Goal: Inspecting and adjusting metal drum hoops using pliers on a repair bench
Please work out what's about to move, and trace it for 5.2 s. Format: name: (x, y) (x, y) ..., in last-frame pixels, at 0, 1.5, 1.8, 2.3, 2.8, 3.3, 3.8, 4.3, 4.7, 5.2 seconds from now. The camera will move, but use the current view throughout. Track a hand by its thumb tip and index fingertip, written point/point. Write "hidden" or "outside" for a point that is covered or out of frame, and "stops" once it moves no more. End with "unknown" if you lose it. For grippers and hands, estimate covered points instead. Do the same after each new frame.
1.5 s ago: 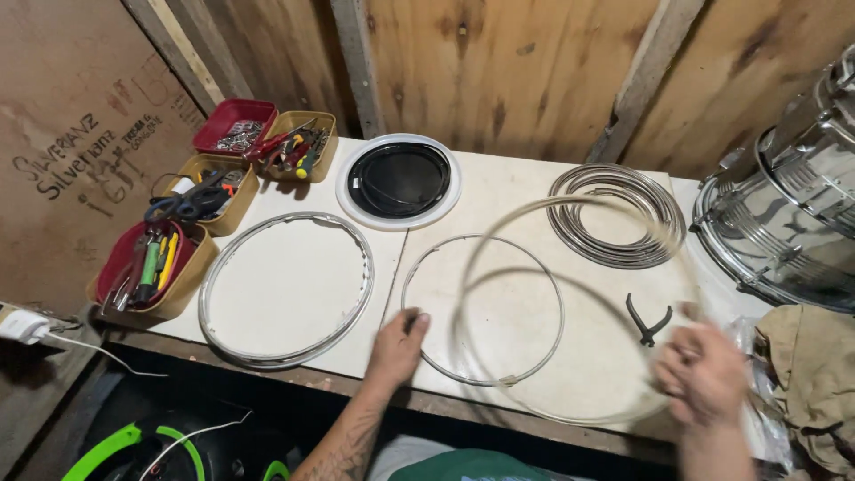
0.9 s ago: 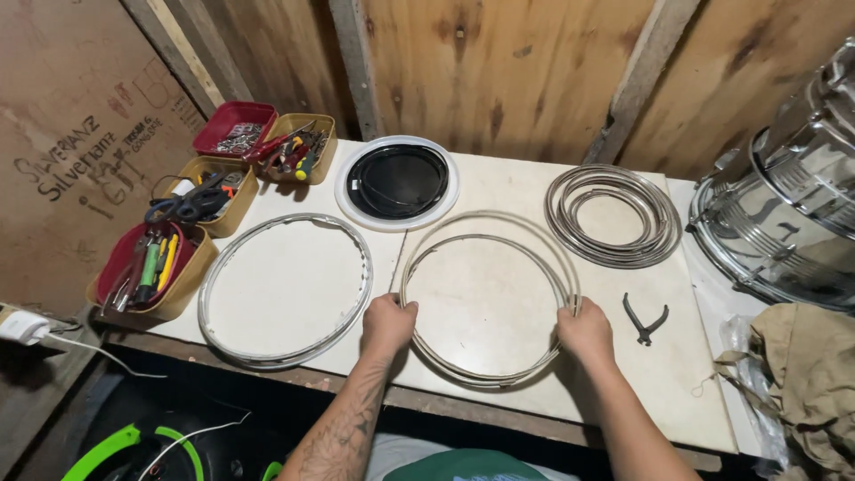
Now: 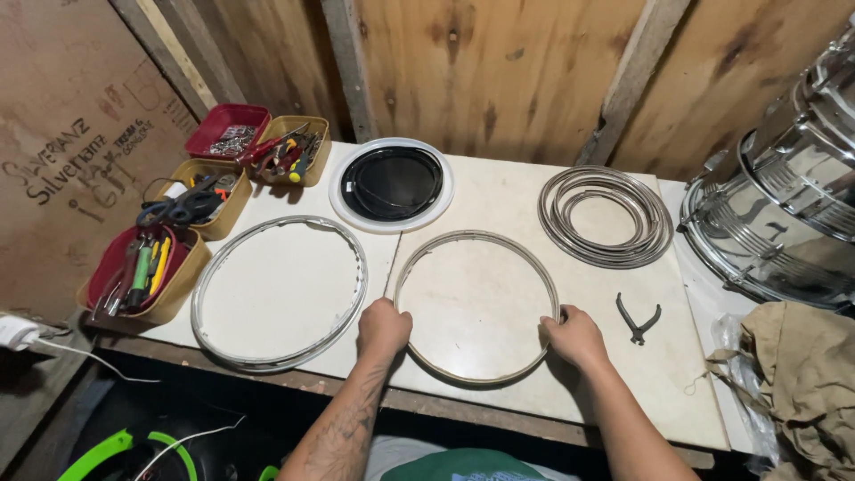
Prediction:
thin silver metal hoop: (477, 309) (383, 288) (378, 264) (520, 328) (610, 333) (685, 342) (672, 349) (667, 352) (669, 358) (640, 347)
bunch of brass-colored hoops: (477, 306) (528, 308) (506, 312) (505, 309) (505, 309) (491, 318) (443, 307) (435, 311) (406, 252) (289, 275)
small piece of beige tape: hidden hidden hidden (528, 430) (590, 427) (642, 435) (634, 444) (632, 450) (635, 459) (614, 448)
left hand: (403, 315)/(394, 313) (324, 266)/(324, 252) (312, 280)/(307, 261) (430, 313)/(425, 291) (472, 392)/(482, 358) (463, 391)/(460, 389) (433, 374)/(431, 370) (423, 371)/(421, 374) (395, 346)/(396, 343) (301, 347)/(309, 338)
right hand: (543, 321)/(558, 313) (605, 342)/(599, 351) (573, 338)/(575, 345) (618, 328)/(595, 326) (728, 359)/(704, 357) (813, 383)/(785, 402) (797, 376)/(769, 407) (794, 376)/(765, 371) (790, 378)/(767, 382) (755, 359)/(729, 356)

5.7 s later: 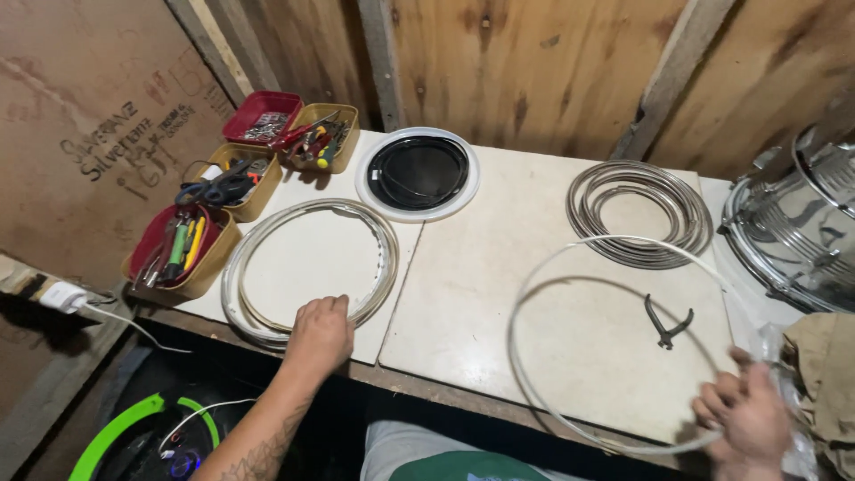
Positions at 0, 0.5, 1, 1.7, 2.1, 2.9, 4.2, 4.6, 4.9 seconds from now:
thin silver metal hoop: (636, 345) (521, 310) (521, 310) (520, 307) (526, 306) (551, 299) (549, 306) (545, 316) (554, 314)
small piece of beige tape: (608, 445) (514, 387) (514, 387) hidden hidden (572, 359) (587, 355) (580, 354) (573, 308)
left hand: (346, 321)/(347, 304) (446, 324)/(445, 310) (450, 323)/(448, 310) (521, 385)/(517, 383) (521, 376)/(516, 377) (554, 364)/(576, 353) (578, 362)/(576, 357) (562, 370)/(561, 360) (552, 332)/(553, 322)
right hand: (754, 358)/(730, 354) (624, 318)/(627, 318) (630, 337)/(634, 333) (631, 341)/(633, 337) (631, 339)/(634, 335) (591, 369)/(583, 375) (597, 339)/(592, 342) (588, 335)/(584, 328) (661, 346)/(642, 369)

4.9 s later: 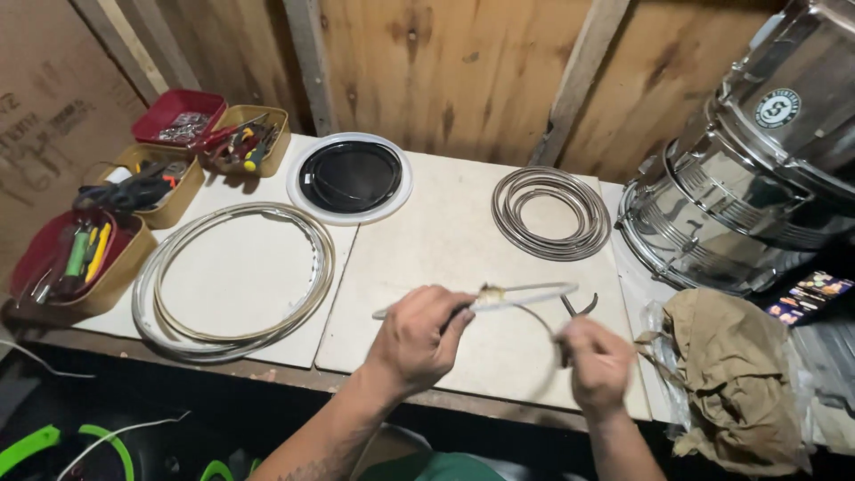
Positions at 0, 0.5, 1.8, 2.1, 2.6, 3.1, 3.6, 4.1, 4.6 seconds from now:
thin silver metal hoop: (476, 299) (468, 262) (433, 267) (475, 312) (428, 296) stops
small piece of beige tape: (490, 291) (446, 278) (497, 297) (517, 375) (513, 386) (438, 320) stops
left hand: (471, 313)/(472, 304) (432, 279)/(443, 274) (391, 270)/(394, 260) (457, 347)/(458, 334) (433, 370)/(433, 360) (435, 328)/(434, 323) (442, 325)/(442, 323) (440, 323)/(438, 319) (437, 316)/(437, 312)
right hand: (564, 320)/(551, 342) (457, 275)/(445, 253) (502, 298)/(496, 302) (522, 368)/(515, 380) (518, 386)/(509, 396) (441, 320)/(437, 323) (443, 326)/(438, 327) (446, 328)/(435, 328) (445, 330)/(440, 319)

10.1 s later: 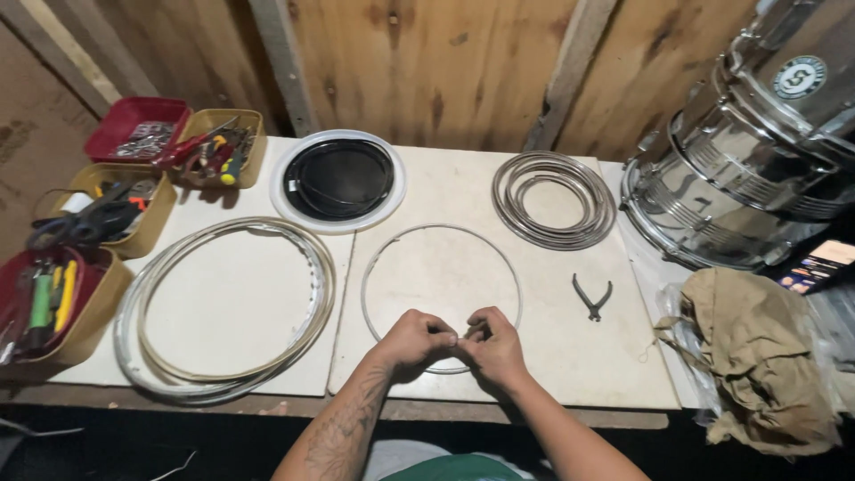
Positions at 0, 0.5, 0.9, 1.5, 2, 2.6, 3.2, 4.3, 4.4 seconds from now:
small piece of beige tape: (457, 342) (448, 334) (350, 363) hidden hidden hidden hidden hidden hidden
left hand: (458, 344)/(457, 338) (451, 330)/(449, 329) (354, 369)/(362, 352) unknown
right hand: (459, 343)/(469, 327) (456, 345)/(470, 327) (460, 332)/(464, 325) (459, 335)/(461, 332) (460, 330)/(463, 324) (611, 330)/(617, 322) (607, 330)/(609, 325) (600, 334)/(604, 328) (597, 335)/(602, 329)

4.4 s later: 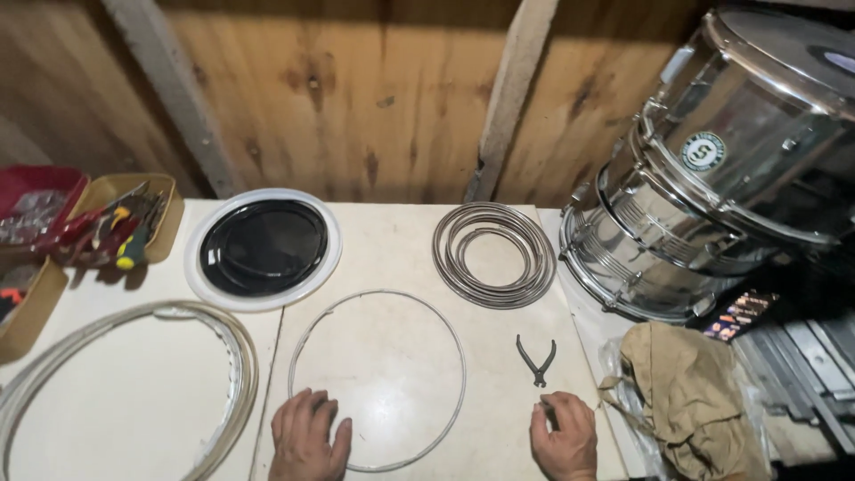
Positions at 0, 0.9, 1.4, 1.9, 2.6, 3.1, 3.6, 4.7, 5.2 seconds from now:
left hand: (346, 422)/(334, 403) (343, 411)/(317, 399) (342, 412)/(320, 404) (344, 411)/(320, 402) (340, 409)/(317, 405) (338, 413)/(317, 406) (333, 416)/(314, 410) stops
right hand: (539, 408)/(543, 400) (528, 426)/(527, 418) (529, 420)/(529, 414) (532, 413)/(536, 409) (537, 412)/(540, 410) (534, 411)/(538, 410) (536, 409)/(539, 408) (539, 403)/(542, 409) (541, 404)/(542, 411)

